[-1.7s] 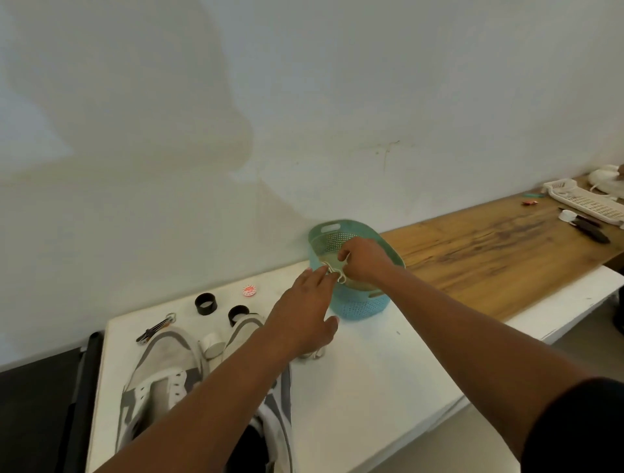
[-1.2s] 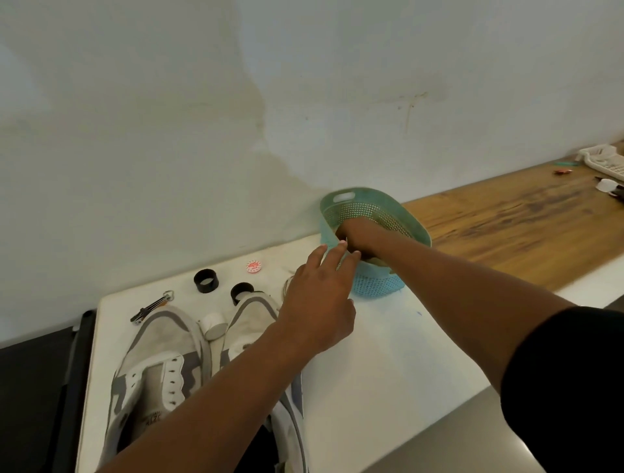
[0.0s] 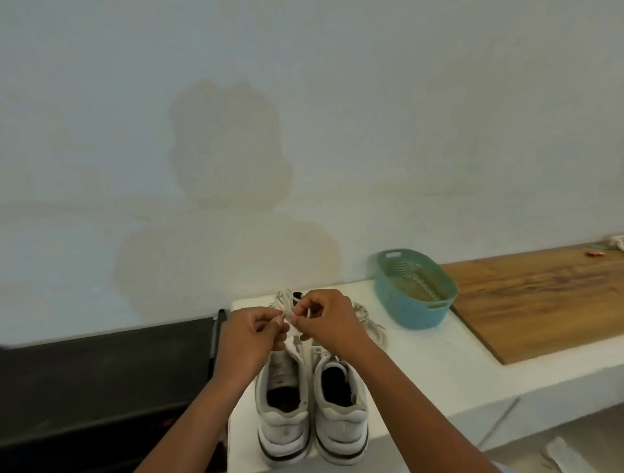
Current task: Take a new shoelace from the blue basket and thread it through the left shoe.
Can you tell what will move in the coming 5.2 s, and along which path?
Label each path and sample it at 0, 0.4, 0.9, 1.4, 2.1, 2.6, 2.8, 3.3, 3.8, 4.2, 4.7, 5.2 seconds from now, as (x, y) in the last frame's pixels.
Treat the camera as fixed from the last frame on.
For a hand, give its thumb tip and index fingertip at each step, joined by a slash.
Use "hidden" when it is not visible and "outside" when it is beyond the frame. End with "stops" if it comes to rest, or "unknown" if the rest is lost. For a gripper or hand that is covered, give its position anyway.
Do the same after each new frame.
white shoelace: (285, 304) (289, 323) (265, 306) (270, 330) (270, 332) (265, 339) stops
left hand: (275, 320)/(284, 320) (263, 325)/(266, 326) (264, 319)/(260, 304) (279, 339)/(263, 325) (272, 334)/(264, 330) (266, 332)/(262, 332) (264, 332)/(262, 335) (265, 335)/(262, 326) (264, 336)/(264, 330) (265, 344)/(264, 331) (262, 340)/(268, 335) (262, 332)/(266, 332)
right hand: (290, 319)/(298, 319) (315, 326)/(309, 318) (279, 320)/(268, 311) (272, 332)/(267, 331) (274, 337)/(269, 334) (276, 334)/(269, 334) (277, 330)/(273, 334) (276, 335)/(279, 341) (279, 335)/(281, 341) (274, 343)/(279, 349) (277, 339)/(272, 343) (277, 338)/(271, 343)

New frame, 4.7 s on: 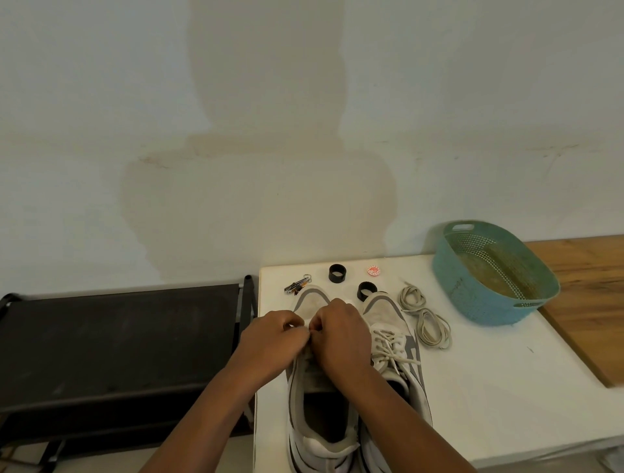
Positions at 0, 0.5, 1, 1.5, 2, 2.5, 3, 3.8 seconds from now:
white shoelace: (308, 329) (305, 328) (302, 327) (290, 327) (304, 310) (314, 313) (304, 303) (309, 319)
left hand: (301, 329)/(308, 322) (300, 317)/(305, 318) (301, 315)/(302, 319) (280, 279)/(283, 279) (283, 294)/(293, 299) (309, 318)/(289, 324) (294, 264)/(299, 273) (296, 314)/(296, 317)
right hand: (318, 327)/(312, 330) (318, 325)/(310, 330) (318, 328)/(310, 331) (318, 328)/(319, 326) (317, 315)/(318, 307) (320, 288)/(320, 288) (320, 291)/(317, 291) (321, 296)/(313, 293)

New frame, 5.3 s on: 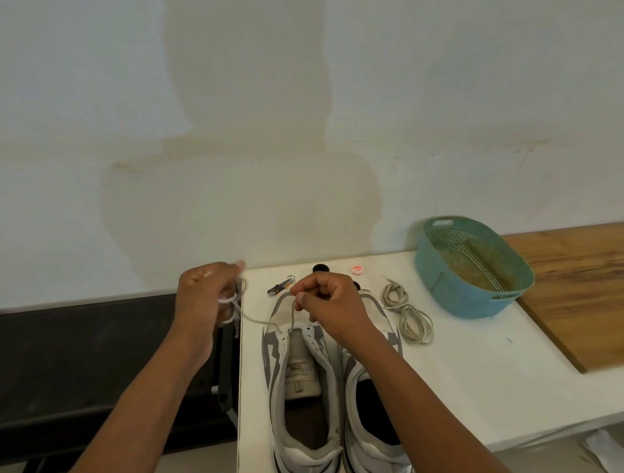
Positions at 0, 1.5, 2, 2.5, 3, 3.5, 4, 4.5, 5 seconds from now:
white shoelace: (244, 310) (237, 298) (195, 370) (202, 371) (212, 368) stops
left hand: (244, 272)/(228, 298) (225, 276)/(232, 284) (294, 313)/(294, 309) (300, 324)/(298, 329) (304, 329)/(299, 336) (305, 327)/(306, 328) (302, 327)/(306, 324) (297, 323)/(303, 322) (303, 323)/(302, 321)
right hand: (302, 296)/(293, 293) (295, 313)/(296, 315) (295, 310)/(291, 312) (308, 334)/(312, 327) (316, 333)/(307, 328) (316, 337)/(311, 327) (313, 334)/(311, 327) (313, 322)/(310, 323) (316, 316)/(317, 322)

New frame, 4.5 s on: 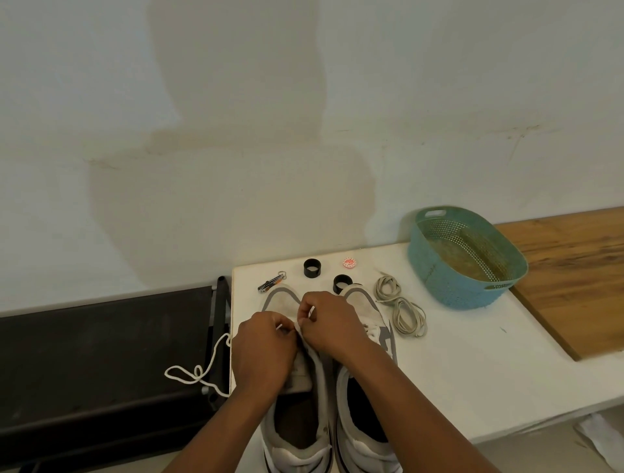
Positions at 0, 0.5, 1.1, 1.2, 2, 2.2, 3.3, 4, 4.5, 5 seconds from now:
white shoelace: (202, 370) (199, 370) (185, 374) (184, 374) (286, 329) (287, 329) (299, 315) (283, 325) (279, 309) (280, 306)
left hand: (286, 320)/(292, 319) (292, 320)/(292, 318) (296, 318)/(291, 307) (301, 321)/(292, 307) (297, 333)/(290, 307) (298, 333)/(289, 308) (299, 335)/(289, 311) (243, 289)/(263, 302) (265, 292)/(281, 283) (269, 278)/(289, 264)
right hand: (303, 318)/(300, 320) (305, 312)/(307, 318) (308, 318)/(297, 308) (305, 312)/(302, 307) (304, 320)/(308, 313) (310, 311)/(314, 308) (316, 301)/(310, 306) (318, 264)/(326, 318) (305, 286)/(293, 292) (285, 287)/(276, 277)

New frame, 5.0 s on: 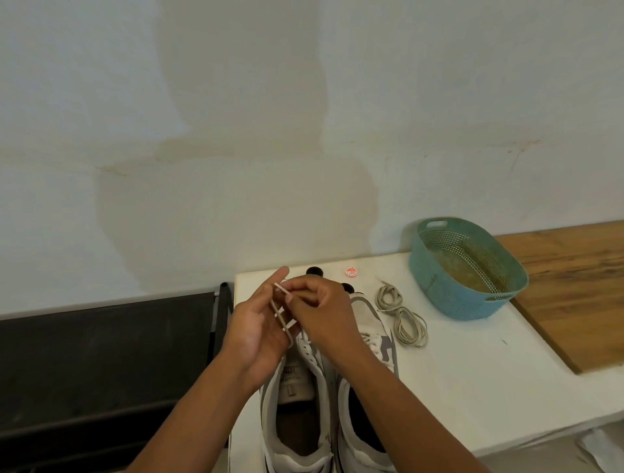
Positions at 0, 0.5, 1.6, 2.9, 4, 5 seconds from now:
white shoelace: (284, 314) (290, 322) (298, 283) (265, 198) (242, 344) (282, 342)
left hand: (274, 285)/(293, 272) (279, 284)/(302, 266) (307, 344)/(297, 303) (309, 352)/(292, 317) (224, 350)/(216, 365) (267, 360)/(276, 350)
right hand: (289, 295)/(280, 285) (285, 297)/(278, 299) (307, 254)/(305, 260) (240, 6)/(237, 20) (349, 301)/(333, 303) (292, 343)/(288, 349)

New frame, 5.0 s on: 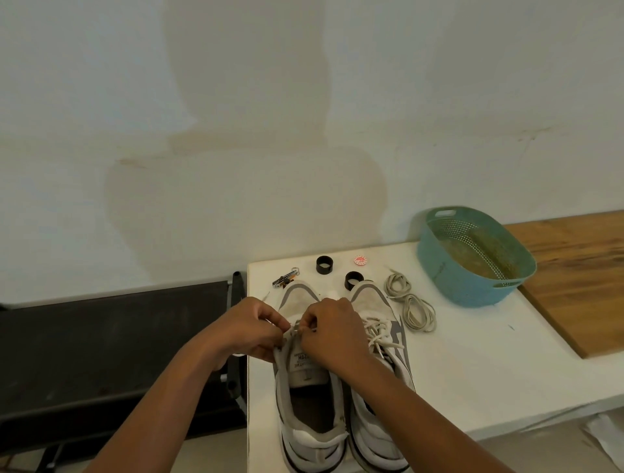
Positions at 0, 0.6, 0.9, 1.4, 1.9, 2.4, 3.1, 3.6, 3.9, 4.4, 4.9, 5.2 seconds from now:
white shoelace: (295, 326) (297, 326) (296, 327) (273, 314) (273, 332) (284, 326) (263, 361) (289, 322) (275, 324) (273, 317) (277, 321) (277, 328)
left hand: (282, 342)/(290, 333) (281, 339)/(290, 333) (291, 334)/(289, 329) (258, 279)/(260, 284) (283, 318)/(278, 325) (291, 324)/(274, 325) (276, 316)/(255, 345) (280, 311)/(274, 319) (280, 273)/(271, 306) (268, 260)/(265, 295) (275, 264)/(267, 299) (289, 272)/(284, 308)
right hand: (306, 327)/(302, 333) (311, 333)/(301, 339) (308, 334)/(302, 343) (313, 298)/(300, 302) (309, 331)/(303, 304) (299, 342)/(302, 300) (299, 337)/(303, 301) (305, 316)/(291, 298) (298, 315)/(291, 288) (314, 280)/(307, 286) (306, 289)/(302, 283) (296, 290)/(298, 299)

